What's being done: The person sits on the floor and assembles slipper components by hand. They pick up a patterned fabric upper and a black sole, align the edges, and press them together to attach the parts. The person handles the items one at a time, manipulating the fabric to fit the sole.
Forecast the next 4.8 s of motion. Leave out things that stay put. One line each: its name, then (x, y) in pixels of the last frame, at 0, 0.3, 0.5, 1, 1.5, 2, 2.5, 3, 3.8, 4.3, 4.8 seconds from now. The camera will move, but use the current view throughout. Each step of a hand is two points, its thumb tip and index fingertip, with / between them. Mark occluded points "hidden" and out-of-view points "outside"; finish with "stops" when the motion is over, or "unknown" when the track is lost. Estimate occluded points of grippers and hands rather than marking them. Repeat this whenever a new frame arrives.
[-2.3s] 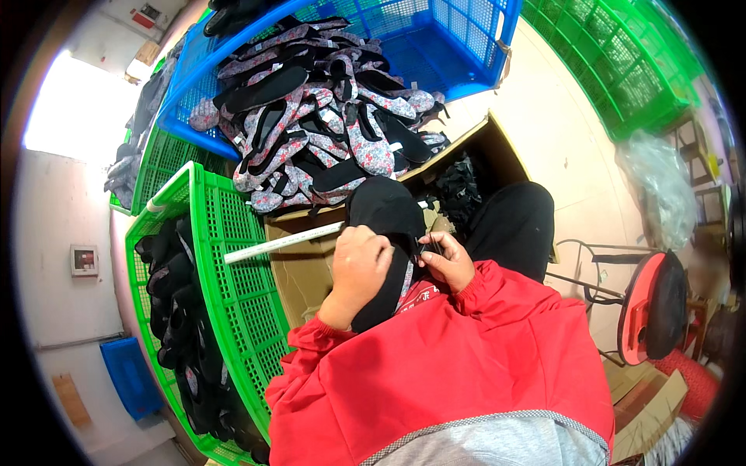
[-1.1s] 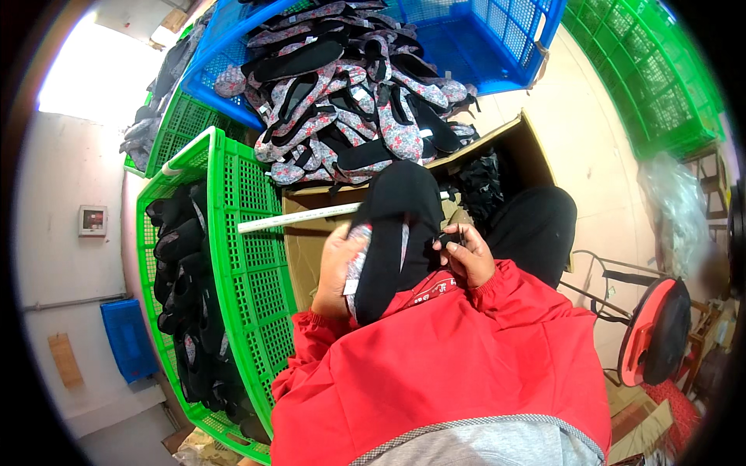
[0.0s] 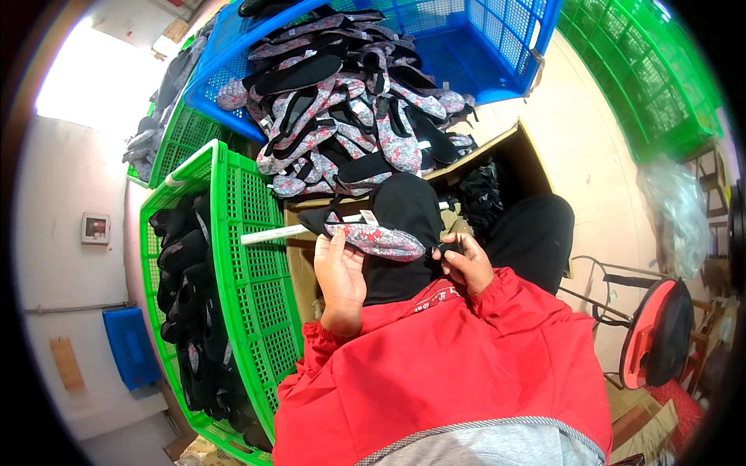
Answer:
floral and black fabric slipper: (366, 239) (392, 244) (397, 251) (409, 276) (409, 275) (407, 277) (421, 280) (419, 280) (423, 289) stops
small black thread snips: (446, 247) (452, 249) (456, 251) (465, 254) (463, 253) (462, 253) (462, 257) (460, 257) (446, 262) stops
left hand: (340, 230)/(340, 223) (375, 243)/(374, 243) (342, 242)/(347, 242) (413, 211)/(411, 193) (401, 211)/(397, 183) (402, 223)/(403, 202) (435, 257)/(435, 249) (432, 235)/(428, 233) (444, 241)/(439, 240) stops
right hand: (447, 256)/(446, 238) (440, 266)/(442, 239) (445, 266)/(446, 244) (448, 272)/(448, 256) (446, 270)/(445, 254) (447, 272)/(444, 254) (446, 274)/(443, 257) (447, 278)/(443, 260) (452, 266)/(442, 263) stops

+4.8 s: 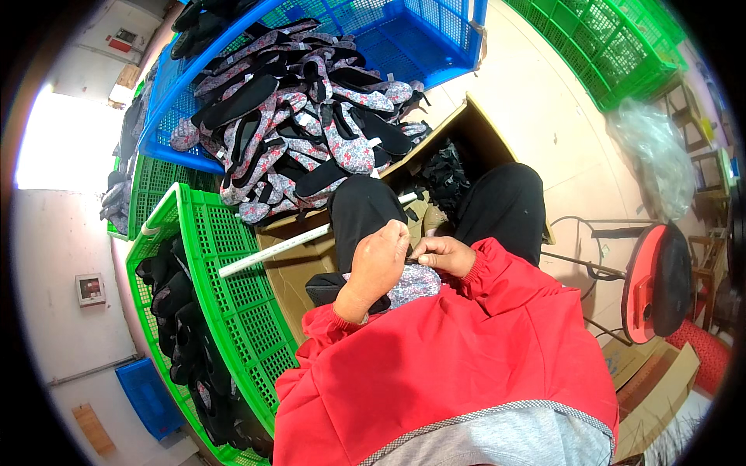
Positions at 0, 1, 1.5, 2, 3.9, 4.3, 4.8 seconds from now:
floral and black fabric slipper: (396, 287) (396, 287) (396, 286) (394, 284) (387, 258) (389, 258) (395, 258)
small black thread snips: (414, 259) (419, 260) (419, 259) (434, 250) (445, 218) (444, 218) (421, 235)
right hand: (419, 260)/(413, 262) (429, 264)/(422, 265) (427, 261)/(421, 263) (428, 271)/(418, 257) (432, 224)/(431, 234) (432, 225)/(429, 229) (437, 228)/(414, 213)

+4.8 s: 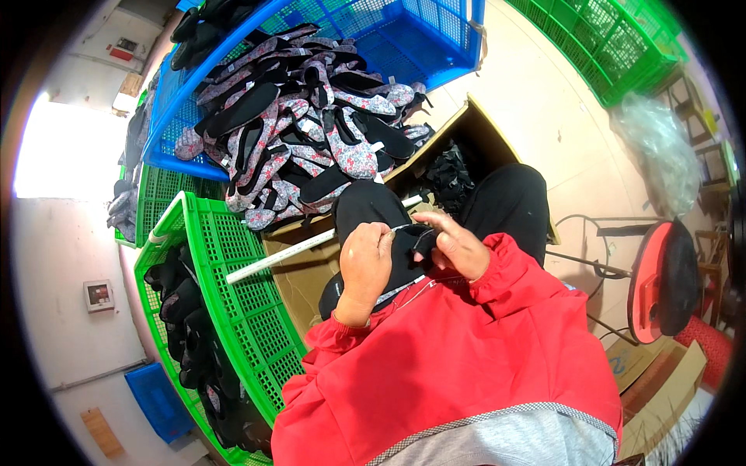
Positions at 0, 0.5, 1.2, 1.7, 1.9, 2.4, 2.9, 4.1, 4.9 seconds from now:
small black thread snips: (424, 240) (421, 241) (406, 237) (405, 236) (405, 237) (405, 236) (405, 235) (445, 223) (448, 223)
right hand: (439, 233)/(417, 217) (417, 251)/(419, 235) (410, 245)/(416, 235) (411, 243)/(416, 236) (411, 243)/(415, 237) (411, 242)/(416, 238) (412, 241)/(417, 239) (436, 231)/(438, 237) (440, 229)/(439, 231)

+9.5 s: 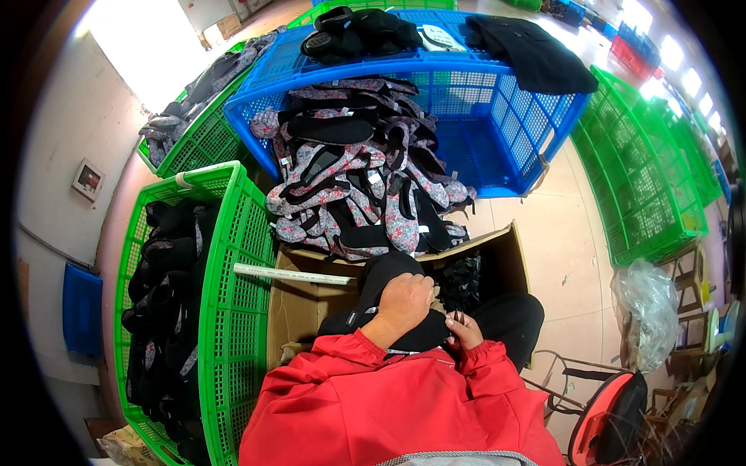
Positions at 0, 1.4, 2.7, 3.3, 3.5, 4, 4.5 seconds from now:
floral and black fabric slipper: (408, 336) (423, 291) (432, 312) (417, 307) (416, 307) (412, 293) (413, 281)
small black thread snips: (457, 318) hidden hidden hidden hidden (426, 270) (432, 256)
left hand: (432, 290)/(427, 290) (435, 348)/(443, 343) (419, 307)/(421, 315) (394, 306)/(387, 311) (393, 308)/(385, 312) (391, 299)/(379, 289) (401, 304)/(390, 295)
right hand: (448, 319)/(447, 321) (470, 312)/(454, 308) (435, 347)/(450, 334) (407, 324)/(421, 320) (406, 317)/(420, 312) (406, 280)/(408, 281) (412, 261)/(405, 266)

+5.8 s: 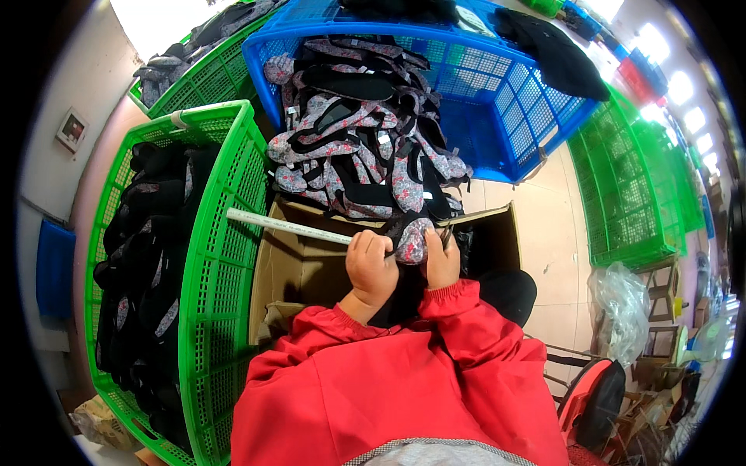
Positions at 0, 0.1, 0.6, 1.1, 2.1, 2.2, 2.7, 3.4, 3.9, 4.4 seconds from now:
floral and black fabric slipper: (408, 239) (406, 242) (408, 238) (410, 241) (406, 235) (404, 235) (405, 237) (398, 249) (400, 272) (398, 278)
small black thread snips: (445, 238) (443, 246) (438, 241) (436, 240) (424, 254) (422, 253) (417, 255) (444, 268) (436, 286) (436, 279)
left hand: (385, 250)/(384, 249) (380, 246)/(379, 245) (409, 259)/(404, 240) (410, 265)/(402, 246) (392, 213)/(387, 210) (388, 209)/(384, 207) (382, 214)/(376, 206) (355, 221)/(352, 201) (373, 223)/(373, 197) (379, 227)/(370, 212)
right hand: (429, 228)/(425, 237) (432, 238)/(425, 246) (424, 241)/(419, 244) (426, 245)/(431, 235) (425, 264)/(423, 247) (424, 262)/(421, 246) (419, 265)/(418, 247) (430, 278)/(427, 266) (421, 299)/(416, 285) (417, 289)/(412, 271)

